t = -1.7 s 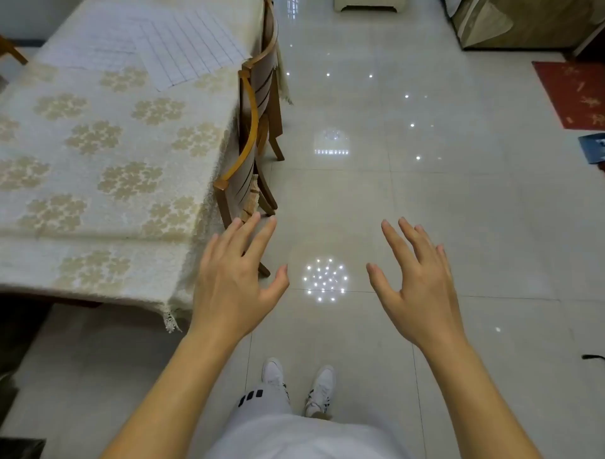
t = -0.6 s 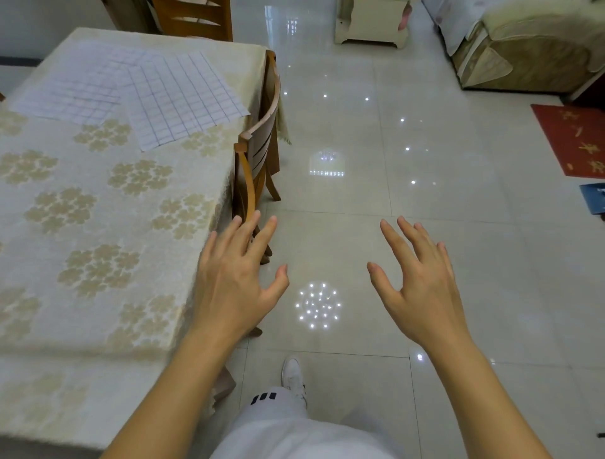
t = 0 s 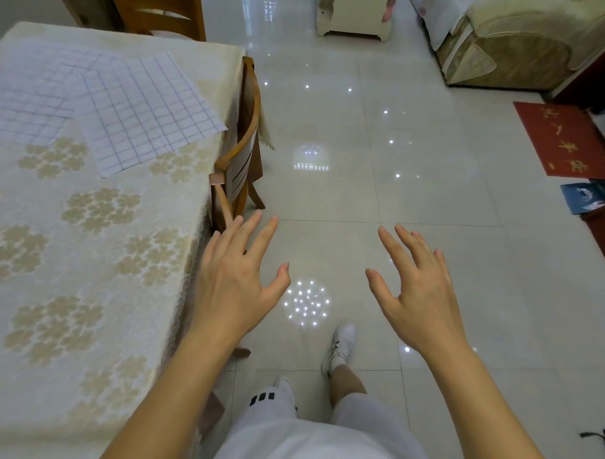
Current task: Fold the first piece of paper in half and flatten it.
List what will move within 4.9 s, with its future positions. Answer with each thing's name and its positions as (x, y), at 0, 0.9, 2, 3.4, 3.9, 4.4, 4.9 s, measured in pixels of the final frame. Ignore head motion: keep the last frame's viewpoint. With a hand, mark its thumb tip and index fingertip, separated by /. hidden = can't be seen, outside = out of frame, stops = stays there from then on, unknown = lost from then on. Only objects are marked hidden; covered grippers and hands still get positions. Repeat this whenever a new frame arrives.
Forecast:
left hand: (283, 264)/(269, 218) (386, 132)/(370, 105) (322, 16)/outside outside outside outside (159, 20)/(141, 27)
right hand: (373, 271)/(384, 231) (441, 132)/(441, 110) (361, 10)/outside outside outside outside outside

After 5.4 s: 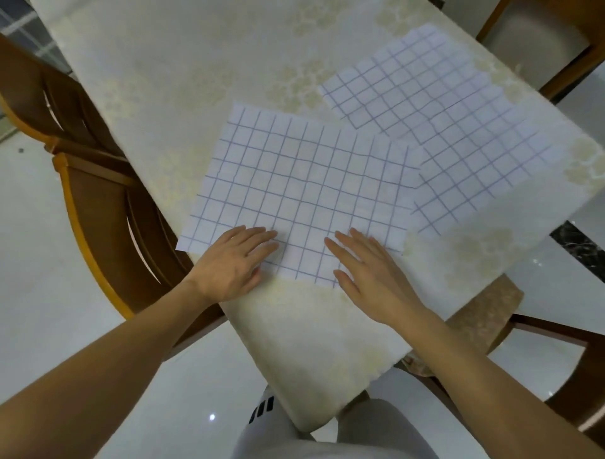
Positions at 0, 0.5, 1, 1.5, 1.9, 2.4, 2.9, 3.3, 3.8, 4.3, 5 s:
white grid-patterned paper sheet: (304, 194) (303, 196) (306, 199) (317, 206) (323, 239) (342, 276) (339, 256) (336, 248) (331, 247) stops
left hand: (260, 271)/(271, 245) (263, 272)/(277, 248) (266, 274)/(276, 251) (267, 266)/(284, 244) (281, 311)/(296, 281) (268, 371)/(273, 333) (247, 273)/(254, 246) (260, 228)/(262, 212) (290, 268)/(290, 246) (291, 283)/(288, 250) (290, 297)/(295, 266)
right hand: (339, 270)/(331, 240) (307, 288)/(307, 253) (312, 273)/(309, 262) (331, 282)/(331, 264) (396, 316)/(378, 292) (444, 348)/(422, 322) (451, 269)/(420, 229) (397, 212)/(388, 195) (374, 247)/(376, 224) (376, 261)/(383, 225) (376, 288)/(365, 258)

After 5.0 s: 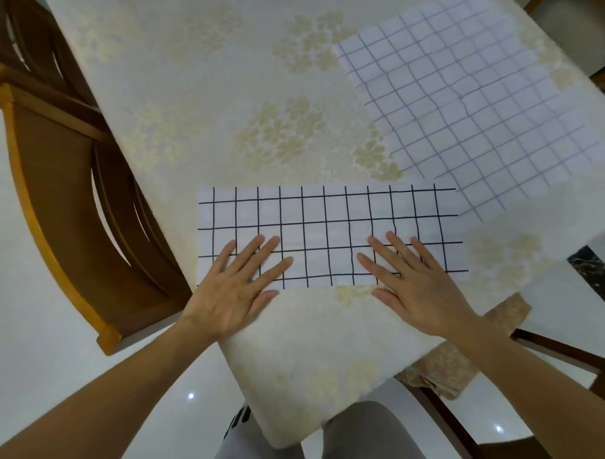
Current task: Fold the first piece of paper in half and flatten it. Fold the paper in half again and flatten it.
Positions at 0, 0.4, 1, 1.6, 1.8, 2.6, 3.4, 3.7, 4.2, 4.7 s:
white grid-patterned paper sheet: (329, 237) (329, 237) (329, 237) (329, 237) (329, 237) (346, 229) (383, 225) (398, 222) (338, 228) (338, 230)
left hand: (274, 289)/(284, 254) (262, 245)/(259, 208) (267, 239)/(263, 201) (415, 214)/(441, 208) (434, 206)/(458, 204) (444, 211)/(451, 203) (495, 216)/(503, 218) (511, 200)/(517, 204) (352, 201)/(376, 207) (256, 219)/(285, 219)
right hand: (376, 288)/(367, 253) (378, 234)/(389, 200) (379, 225)/(394, 189) (465, 275)/(479, 261) (469, 268)/(481, 259) (460, 250)/(474, 260) (503, 249)/(519, 242) (518, 249)/(518, 232) (368, 261)/(381, 228) (270, 266)/(285, 243)

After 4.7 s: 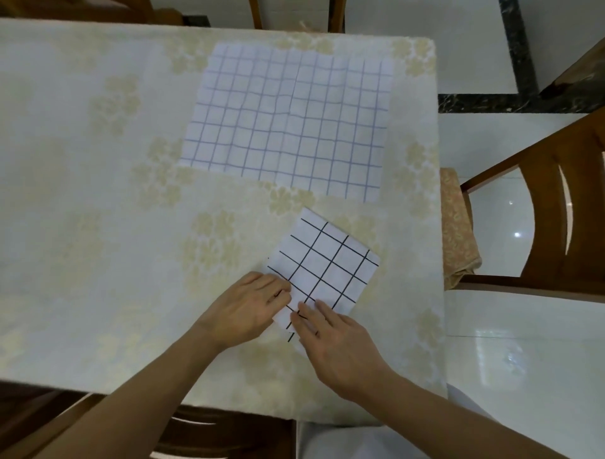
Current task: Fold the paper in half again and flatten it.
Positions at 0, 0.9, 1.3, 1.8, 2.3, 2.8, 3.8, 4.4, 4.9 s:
white grid-patterned paper sheet: (320, 270) (317, 283) (317, 283) (317, 283) (317, 283) (317, 283) (317, 283) (316, 277) (337, 254)
left hand: (263, 323)/(280, 300) (331, 246)/(337, 214) (326, 253)/(328, 217) (321, 270)/(318, 233) (316, 279)/(311, 241) (317, 259)/(314, 222) (319, 231)/(329, 216) (326, 229)/(336, 212) (339, 211)/(344, 205)
right hand: (308, 340)/(299, 315) (334, 255)/(348, 222) (328, 266)/(348, 226) (323, 276)/(335, 233) (319, 282)/(335, 235) (324, 275)/(341, 232) (360, 251)/(363, 245) (357, 246)/(362, 241) (373, 218)/(369, 210)

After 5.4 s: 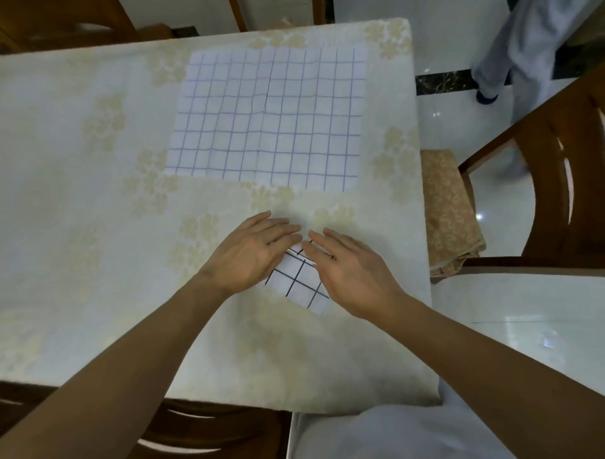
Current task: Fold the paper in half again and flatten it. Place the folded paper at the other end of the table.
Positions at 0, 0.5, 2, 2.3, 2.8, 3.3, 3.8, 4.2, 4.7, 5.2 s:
white grid-patterned paper sheet: (302, 274) (298, 271) (291, 268) (291, 268) (295, 271) (299, 273) (302, 274) (300, 258) (311, 250) (321, 307)
left hand: (282, 248)/(295, 237) (271, 304)/(279, 286) (277, 262)/(272, 224) (276, 262)/(271, 224) (253, 254)/(246, 249) (259, 251)/(250, 248) (262, 253)/(257, 257) (256, 254)/(259, 249) (249, 245)/(260, 268) (251, 345)/(278, 359)
right hand: (326, 270)/(313, 245) (318, 320)/(303, 297) (299, 292)/(319, 249) (298, 293)/(320, 250) (340, 283)/(349, 268) (331, 278)/(340, 291) (334, 275)/(339, 287) (332, 248)/(346, 243) (362, 203)/(357, 222) (352, 234)/(353, 250)

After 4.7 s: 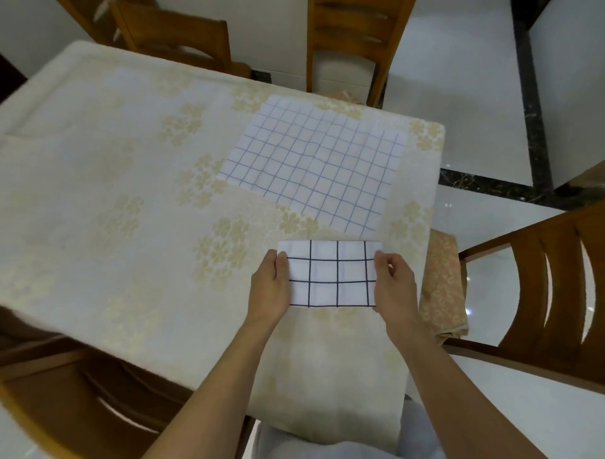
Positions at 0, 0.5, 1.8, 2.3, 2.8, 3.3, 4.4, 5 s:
white grid-patterned paper sheet: (329, 274) (327, 319) outside outside outside outside outside outside
left hand: (281, 253)/(284, 274) (263, 330)/(280, 349) unknown
right hand: (380, 250)/(371, 263) (366, 270)/(363, 283) outside outside outside outside outside outside

